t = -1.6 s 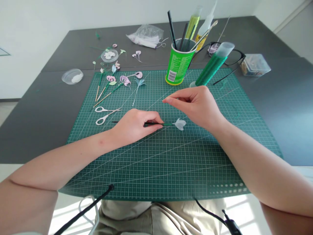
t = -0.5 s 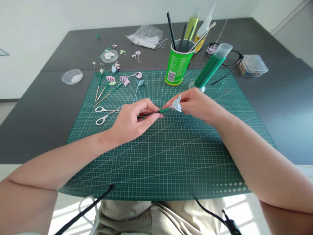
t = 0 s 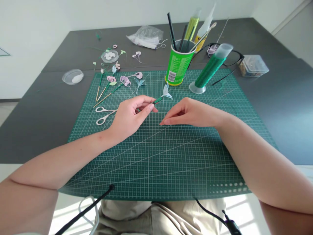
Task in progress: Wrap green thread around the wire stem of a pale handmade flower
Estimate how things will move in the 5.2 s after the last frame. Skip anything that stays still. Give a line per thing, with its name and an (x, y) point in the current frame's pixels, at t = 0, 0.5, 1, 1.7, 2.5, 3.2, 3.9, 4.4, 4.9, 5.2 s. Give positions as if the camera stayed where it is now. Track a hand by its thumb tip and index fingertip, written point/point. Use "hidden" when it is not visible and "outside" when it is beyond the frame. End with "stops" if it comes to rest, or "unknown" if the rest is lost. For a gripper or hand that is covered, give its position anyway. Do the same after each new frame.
pale blue handmade flower on a dark stem: (156, 102) (158, 105) (164, 124) (166, 126) (166, 123) (165, 123) (164, 120) (166, 125) (164, 127) (164, 128)
fine green thread: (158, 116) (165, 126) (162, 116) (163, 111) (164, 111) (163, 114) (162, 114) (162, 114) (160, 116) (159, 119)
left hand: (155, 105)/(157, 103) (155, 108)/(158, 107) (160, 126)/(160, 127) (162, 127)/(162, 129) (162, 125)/(162, 126) (161, 127)/(160, 125) (160, 122)/(158, 125) (164, 129)/(164, 126) (164, 132)/(158, 130) (164, 132)/(158, 131)
right hand: (162, 125)/(162, 129) (174, 138)/(170, 142) (166, 109)/(165, 113) (164, 99)/(162, 103) (165, 100)/(163, 105) (163, 107)/(163, 113) (162, 109)/(165, 114) (162, 106)/(162, 111) (162, 110)/(159, 114) (161, 117)/(159, 123)

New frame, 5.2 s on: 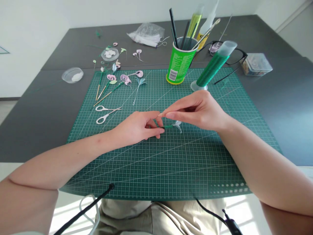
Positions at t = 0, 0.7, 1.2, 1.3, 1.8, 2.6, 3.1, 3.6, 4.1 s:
left hand: (165, 132)/(159, 131) (164, 133)/(159, 133) (163, 130)/(157, 131) (162, 131)/(157, 131) (161, 131)/(157, 130) (160, 128)/(158, 128) stops
right hand: (163, 117)/(160, 122) (163, 120)/(159, 125) (162, 109)/(162, 115) (163, 109)/(163, 116) (162, 113)/(164, 121) (163, 109)/(162, 116) (163, 108)/(162, 113) (164, 108)/(162, 114) (163, 110)/(162, 116)

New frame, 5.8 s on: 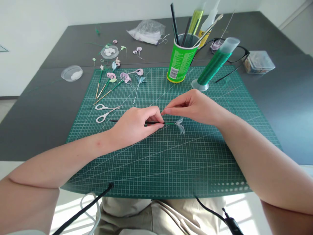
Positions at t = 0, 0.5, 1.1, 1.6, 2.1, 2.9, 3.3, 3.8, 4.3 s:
pale blue handmade flower on a dark stem: (165, 123) (166, 123) (165, 122) (165, 122) (168, 129) (171, 153) (171, 153) (170, 129) (165, 113)
fine green thread: (162, 117) (163, 117) (163, 117) (163, 118) (168, 120) hidden hidden hidden hidden
left hand: (161, 126)/(160, 126) (164, 126)/(164, 125) (163, 126)/(162, 124) (162, 124)/(158, 125) (164, 130)/(167, 131) (164, 152)/(169, 159) (165, 152)/(168, 158) (168, 134)/(164, 133) (165, 116)/(162, 114)
right hand: (163, 112)/(163, 118) (164, 112)/(163, 118) (162, 101)/(164, 118) (168, 91)/(163, 119) (164, 95)/(169, 114) (233, 48)/(231, 50) (285, 39)/(287, 37) outside/(301, 27) (255, 38)/(228, 57)

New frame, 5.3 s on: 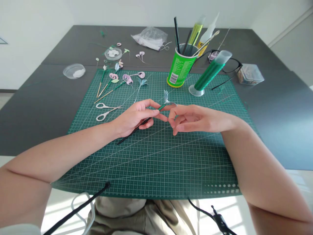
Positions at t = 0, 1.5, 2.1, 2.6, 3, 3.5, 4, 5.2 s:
pale blue handmade flower on a dark stem: (157, 111) (156, 105) (153, 100) (156, 104) (163, 122) (168, 131) (168, 140) (171, 140)
fine green thread: hidden hidden (163, 108) (166, 107) (171, 110) (171, 117) (171, 125) (168, 126)
left hand: (161, 113)/(158, 109) (160, 107)/(158, 103) (157, 99)/(156, 99) (156, 105)/(158, 101) (165, 127)/(162, 127) (168, 133)/(173, 146) (171, 142)/(168, 154) (171, 146)/(171, 152)
right hand: (174, 132)/(174, 129) (161, 112)/(156, 90) (160, 108)/(167, 114) (170, 106)/(171, 112) (173, 101)/(175, 107) (171, 105)/(173, 110) (171, 110)/(172, 118) (164, 114)/(168, 120)

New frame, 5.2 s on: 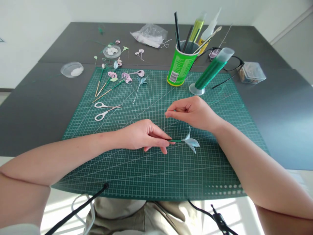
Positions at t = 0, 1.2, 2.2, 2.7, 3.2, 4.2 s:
pale blue handmade flower on a dark stem: (172, 140) (172, 140) (173, 148) (170, 155) stops
fine green thread: (168, 126) (168, 127) (171, 127) (174, 133) stops
left hand: (171, 146)/(171, 152) (169, 146)/(173, 147) (171, 153)/(168, 160) (170, 154)/(164, 171) (175, 158)/(160, 171) (175, 159)/(155, 169)
right hand: (165, 114)/(168, 119) (164, 116)/(168, 121) (168, 108)/(171, 113) (165, 108)/(166, 111) (165, 107)/(165, 109) (167, 106)/(166, 107)

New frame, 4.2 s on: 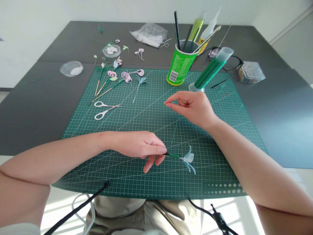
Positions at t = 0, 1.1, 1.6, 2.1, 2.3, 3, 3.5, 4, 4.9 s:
pale blue handmade flower on a dark stem: (169, 155) (175, 150) (175, 148) (174, 148) (174, 147) (174, 140) (173, 139) (174, 138) (166, 118)
fine green thread: (173, 132) (174, 129) (174, 128) (174, 128) (174, 128) (173, 122) (173, 121) (173, 122) (167, 107)
left hand: (175, 157)/(155, 168) (172, 155)/(172, 157) (169, 151)/(175, 151) (169, 150)/(173, 149) (169, 149)/(171, 147) (172, 143)/(171, 143) (168, 139)/(168, 140) (170, 140)/(173, 138) (165, 124)/(159, 121)
right hand: (166, 105)/(166, 107) (166, 106)/(166, 108) (167, 106)/(166, 107) (167, 106)/(167, 108) (166, 106)/(166, 108) (167, 105)/(167, 107) (168, 105)/(167, 107) (167, 106)/(167, 109) (171, 99)/(165, 98)

